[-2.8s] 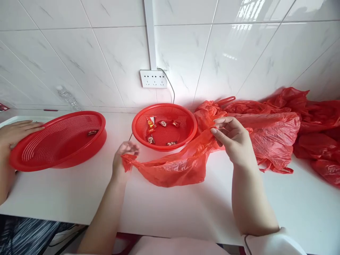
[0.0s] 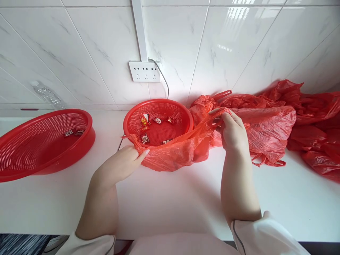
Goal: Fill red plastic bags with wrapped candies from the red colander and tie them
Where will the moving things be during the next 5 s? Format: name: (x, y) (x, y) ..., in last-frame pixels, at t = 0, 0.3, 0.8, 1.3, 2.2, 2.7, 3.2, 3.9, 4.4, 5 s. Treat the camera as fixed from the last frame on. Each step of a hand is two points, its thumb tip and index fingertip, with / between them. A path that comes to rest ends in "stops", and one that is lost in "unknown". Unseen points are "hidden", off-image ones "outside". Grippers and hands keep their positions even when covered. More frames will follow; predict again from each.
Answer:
red plastic bag: (174, 154) (171, 152) (174, 160) (172, 162) (181, 164) (175, 173) (168, 162) (177, 168) (165, 171) (166, 174)
left hand: (149, 151)/(141, 161) (146, 134)/(146, 133) (164, 149)/(166, 139) (149, 131)/(167, 130) (171, 142)/(176, 135) (179, 149)/(182, 163) (170, 140)/(174, 146) (173, 154)/(174, 153) (169, 147)/(171, 145) (171, 150)/(173, 145)
right hand: (221, 112)/(211, 113) (225, 109)/(215, 118) (196, 122)/(188, 130) (174, 156)/(172, 140) (184, 131)/(184, 128) (176, 140)/(165, 136) (180, 150)/(185, 154) (176, 151)/(166, 138) (177, 150)/(175, 150) (172, 149)/(176, 156)

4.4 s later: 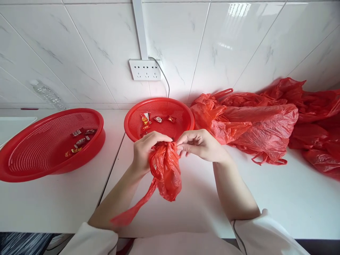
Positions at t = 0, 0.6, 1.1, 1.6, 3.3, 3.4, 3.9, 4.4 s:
red plastic bag: (167, 170) (168, 172) (159, 175) (175, 171) hidden hidden hidden hidden
red plastic bag: hidden hidden hidden hidden hidden hidden (237, 114) (245, 109)
left hand: (171, 145)/(173, 143) (172, 148)/(175, 143) (169, 160)/(179, 155) (163, 155)/(168, 164) (164, 161)/(165, 163) stops
right hand: (179, 148)/(176, 149) (173, 147)/(178, 155) (186, 130)/(180, 133) (198, 134)/(198, 141) (303, 126)/(309, 118) (292, 124)/(293, 118) (214, 126)/(214, 123) (259, 98)/(247, 92)

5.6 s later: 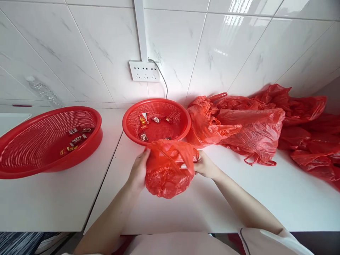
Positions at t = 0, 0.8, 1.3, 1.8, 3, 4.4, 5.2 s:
red plastic bag: (169, 170) (168, 197) (172, 162) hidden (163, 176) (164, 173) (164, 173)
red plastic colander: (157, 123) (157, 123) (157, 123) (157, 123) (157, 123) (158, 120) (157, 115)
dark red candy with gold lettering: (169, 120) (169, 120) (169, 120) (169, 120) (169, 120) (169, 120) (173, 134)
left hand: (155, 152)/(162, 152) (160, 175)/(155, 188) (183, 187)/(185, 193) unknown
right hand: (182, 166)/(180, 160) (179, 185)/(172, 187) (180, 182)/(176, 169) unknown

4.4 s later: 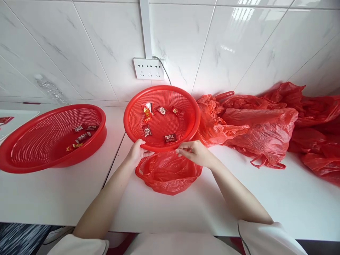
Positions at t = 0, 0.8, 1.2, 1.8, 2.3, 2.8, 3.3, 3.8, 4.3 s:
red plastic colander: (162, 118) (161, 113) (162, 112) (163, 115) (169, 115) (163, 113) stops
dark red candy with gold lettering: (175, 111) (176, 132) (176, 135) (171, 160) stops
red, yellow and white candy: (148, 110) (148, 110) (148, 110) (148, 110) (165, 135) (170, 128) (181, 121) (180, 125) (170, 168)
left hand: (147, 141)/(152, 140) (147, 147)/(151, 145) (147, 147)/(149, 142) (148, 148)/(152, 146) (154, 151)/(159, 148) (152, 149)/(156, 147) (151, 149)/(156, 147) (152, 149)/(156, 146) (151, 148)/(157, 144)
right hand: (178, 150)/(178, 154) (177, 135)/(176, 128) (175, 139)/(175, 139) (173, 139)/(168, 136) (165, 140)/(169, 134) (173, 132)/(175, 127) (182, 121)/(181, 121) (177, 126)/(177, 125) (170, 160)/(171, 159)

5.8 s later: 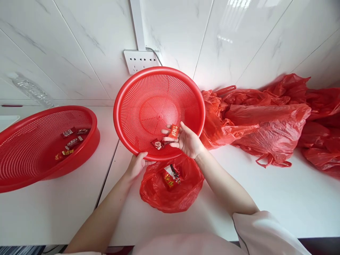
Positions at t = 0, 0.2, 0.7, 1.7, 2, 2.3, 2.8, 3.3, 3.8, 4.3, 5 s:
small orange-red candy: (174, 131) (175, 131) (173, 131) (191, 173) stops
maroon and white candy: hidden hidden hidden (169, 141) (171, 140) (174, 134) (172, 141) (173, 198) stops
maroon and white candy: (169, 141) (169, 141) (169, 141) (169, 141) (169, 141) (169, 141) (169, 142) (168, 143) (168, 144) (171, 142) (177, 147)
right hand: (180, 121)/(168, 127) (180, 122)/(167, 127) (175, 129)/(166, 127) (172, 146)/(167, 138) (171, 142)/(168, 140) (177, 136)/(175, 128) (179, 144)/(179, 145) (168, 153)/(161, 154) (169, 146)/(164, 145) (173, 137)/(170, 135) (178, 143)/(170, 139)

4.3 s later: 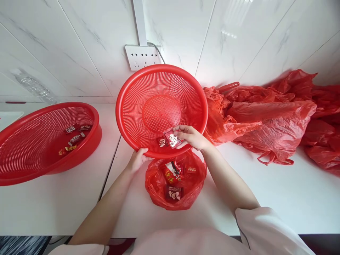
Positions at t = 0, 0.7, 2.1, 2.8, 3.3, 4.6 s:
red plastic colander: (162, 112) (163, 111) (171, 113) (217, 98) (118, 38) (26, 160)
red plastic colander: (49, 142) (49, 142) (49, 142) (49, 142) (136, 144) (153, 122)
maroon and white candy: (172, 138) (179, 143) (171, 177) hidden hidden hidden
maroon and white candy: (162, 142) (162, 142) (170, 145) (173, 199) hidden hidden
left hand: (149, 148)/(155, 142) (148, 146)/(152, 139) (39, 156)/(42, 140) (155, 141)/(158, 136) (87, 134)/(108, 123) (20, 190)/(55, 181)
right hand: (174, 134)/(171, 132) (180, 140)/(171, 135) (169, 148)/(165, 147) (191, 238)/(191, 233) (157, 157)/(154, 141) (177, 142)/(181, 125)

